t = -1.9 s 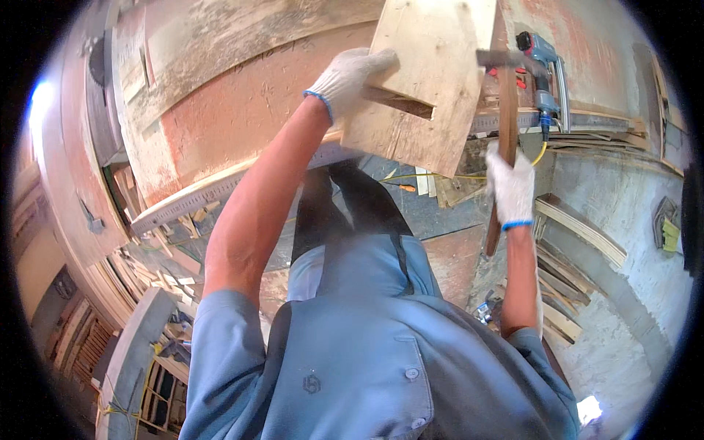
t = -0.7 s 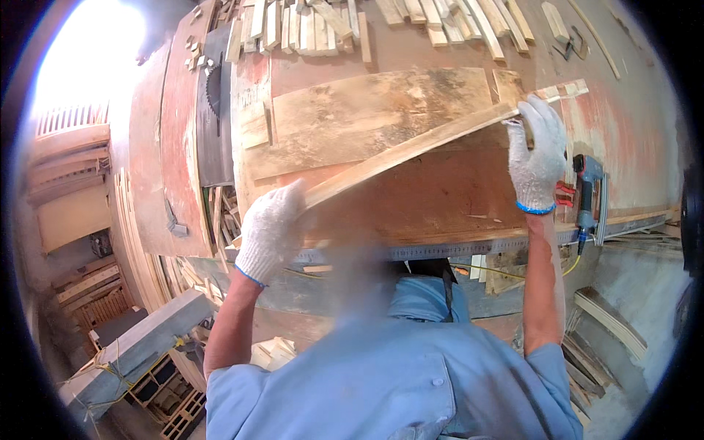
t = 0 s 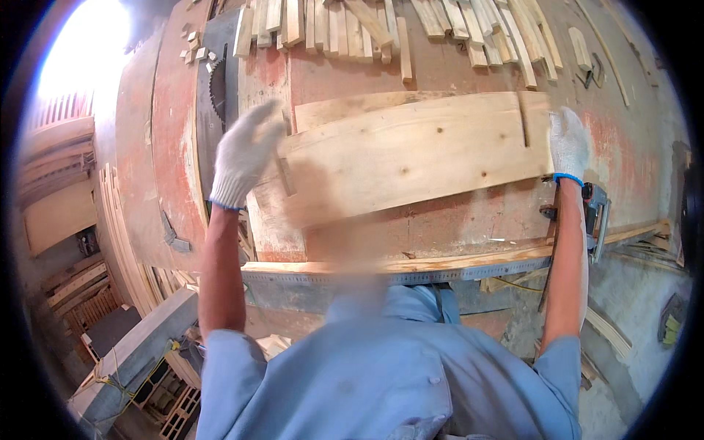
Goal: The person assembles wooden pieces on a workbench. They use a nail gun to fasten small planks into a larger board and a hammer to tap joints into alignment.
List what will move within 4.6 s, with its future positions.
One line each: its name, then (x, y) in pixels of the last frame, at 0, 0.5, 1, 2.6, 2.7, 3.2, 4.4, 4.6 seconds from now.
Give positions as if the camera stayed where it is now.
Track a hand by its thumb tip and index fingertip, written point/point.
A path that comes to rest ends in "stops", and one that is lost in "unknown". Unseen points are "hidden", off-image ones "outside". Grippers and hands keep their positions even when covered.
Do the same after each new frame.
dark stained slotted plywood board: (357, 106) (357, 106) (357, 106) (420, 190) (417, 186) (414, 168) (404, 127) (401, 130)
left hand: (277, 134)/(270, 119) (258, 187)/(262, 189) (246, 159)/(245, 159) (239, 194)/(239, 188) (237, 194)/(239, 192) (236, 190)/(244, 197) (247, 211)/(227, 199) (259, 217)/(237, 198)
right hand: (554, 116)/(565, 111) (550, 136)/(552, 140) (555, 148)/(554, 154) (552, 219)/(565, 218) (544, 219)/(557, 211) (544, 182)/(547, 181) (541, 150)/(542, 137) (536, 150)/(540, 139)

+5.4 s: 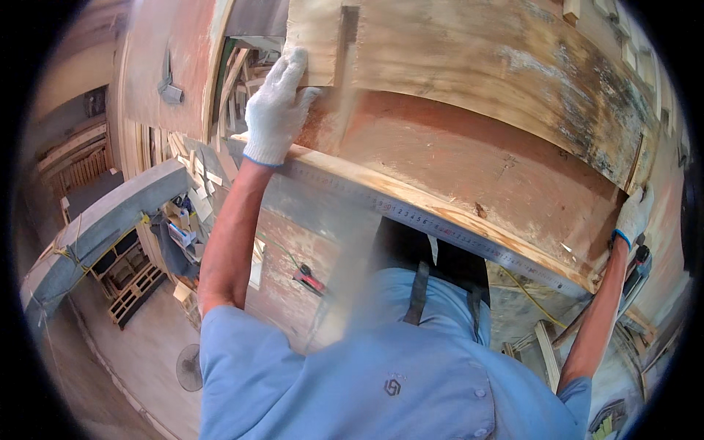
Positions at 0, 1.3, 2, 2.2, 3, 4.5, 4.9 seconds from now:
dark stained slotted plywood board: (495, 60) (546, 94) (524, 110) (520, 120) (491, 113) (494, 84) (484, 71)
left hand: (311, 91)/(301, 50) (295, 71)/(262, 45) (274, 90)/(246, 58) (261, 103)/(240, 66) (293, 111)/(262, 70) (297, 51)/(276, 44) outside
right hand: (640, 188)/(648, 183) (611, 190)/(636, 193) (602, 194)/(630, 193) (597, 202)/(628, 199) (612, 228)/(633, 220) (613, 205)/(635, 204) (620, 196)/(637, 192)

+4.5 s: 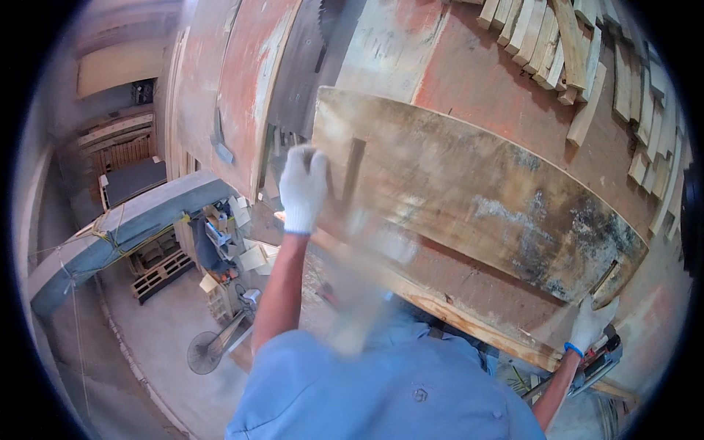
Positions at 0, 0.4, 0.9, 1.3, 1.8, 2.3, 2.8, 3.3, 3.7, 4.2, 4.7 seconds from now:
dark stained slotted plywood board: (484, 198) (478, 184) (482, 181) (484, 180) (511, 205) (555, 232) (553, 223) (549, 224) stops
grey pneumatic nail gun: (600, 361) (600, 361) (600, 361) (600, 361) (600, 361) (600, 361) (598, 364) (606, 370) (599, 371) (609, 342) (636, 323)
left hand: (325, 158)/(310, 143) (331, 84)/(333, 72) (323, 73)/(336, 62) (334, 75)/(337, 66) (585, 207)/(602, 185) (600, 210)/(604, 189) (598, 204)/(602, 184) (601, 208)/(605, 190) (603, 210)/(607, 192) (603, 215)/(608, 196) (604, 219)/(611, 201)
right hand: (592, 296)/(617, 297) (601, 289)/(621, 287) (606, 285)/(623, 281) (604, 285)/(624, 281) (587, 279)/(609, 288) (582, 277)/(606, 285) (587, 354)/(600, 359) (593, 373)/(599, 372) (585, 376)/(588, 365) (601, 343)/(597, 343) (630, 324)/(627, 318)

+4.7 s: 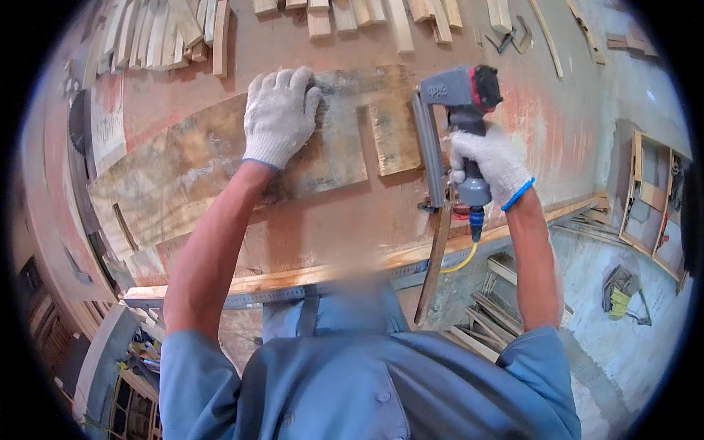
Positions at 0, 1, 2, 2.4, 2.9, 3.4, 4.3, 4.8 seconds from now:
dark stained slotted plywood board: (259, 148) (260, 149) (259, 149) (258, 147) (258, 146) (258, 147) (235, 137) (235, 137)
grey pneumatic nail gun: (460, 126) (436, 129) (413, 200) (439, 206) (434, 180) (442, 165) (373, 352) (137, 309)
left hand: (314, 91)/(308, 73) (307, 84)/(303, 58) (310, 82)/(307, 57) (310, 82)/(308, 60) (311, 82)/(309, 61) (314, 82)/(310, 60) (281, 353)/(294, 330) (165, 351)/(180, 327)
right hand: (453, 135)/(449, 135) (427, 150)/(427, 151) (404, 224)/(405, 215) (426, 228)/(426, 222) (423, 200)/(423, 199) (434, 184)/(429, 171) (370, 373)/(386, 344) (153, 334)/(148, 300)

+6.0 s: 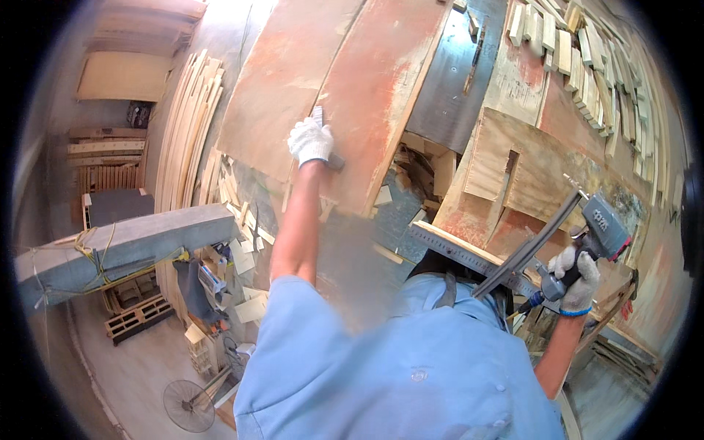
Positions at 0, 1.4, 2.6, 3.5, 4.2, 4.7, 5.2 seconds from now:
dark stained slotted plywood board: (561, 176) (561, 176) (575, 195) (571, 200) (580, 205) (586, 208) (573, 197)
grey pneumatic nail gun: (577, 244) (602, 292) (604, 321) (641, 277) (649, 247) (645, 227) (634, 217)
strip of nails: (318, 117) (610, 263) hidden hidden hidden hidden hidden
left hand: (326, 127)/(310, 122) (592, 265)/(611, 250) (606, 218)/(614, 205) (591, 206)/(600, 191) (594, 208)/(603, 193) (598, 207)/(604, 193) (595, 202)/(600, 191)
right hand: (586, 255)/(575, 231) (598, 321)/(595, 288) (603, 328)/(601, 314) (638, 278)/(632, 284) (646, 246)/(643, 254) (641, 225)/(638, 233) (631, 216)/(629, 220)

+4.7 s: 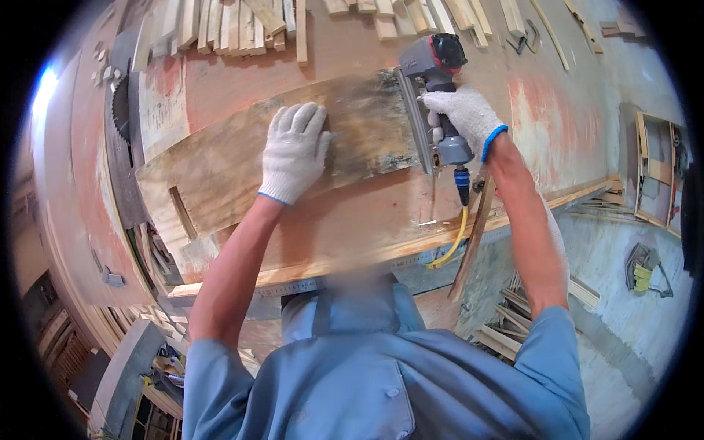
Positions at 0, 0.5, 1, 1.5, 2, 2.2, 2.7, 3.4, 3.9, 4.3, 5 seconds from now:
dark stained slotted plywood board: (324, 137) (277, 152) (273, 157) (249, 166) (253, 174) (248, 176) (230, 182) (200, 191) (262, 166) (270, 157) (270, 157)
grey pneumatic nail gun: (435, 93) (396, 97) (364, 105) (311, 113) (308, 128) (295, 129) (219, 158) (207, 165) (238, 149) (234, 161) (237, 192)
left hand: (324, 132)/(322, 108) (308, 134)/(308, 114) (157, 138)/(150, 130) (155, 137)/(151, 128) (167, 142)/(161, 128) (169, 141)/(159, 127) (160, 143)/(154, 130) (167, 184)/(159, 171) (235, 179)/(208, 158) (241, 204)/(206, 186) (214, 215)/(199, 198)
right hand: (421, 96)/(428, 109) (386, 101)/(391, 107) (355, 108)/(363, 112) (298, 122)/(305, 121) (302, 135)/(311, 143) (286, 143)/(296, 148) (214, 170)/(225, 168) (206, 180)/(220, 185) (231, 170)/(245, 163) (231, 178)/(246, 181) (240, 218)/(254, 216)

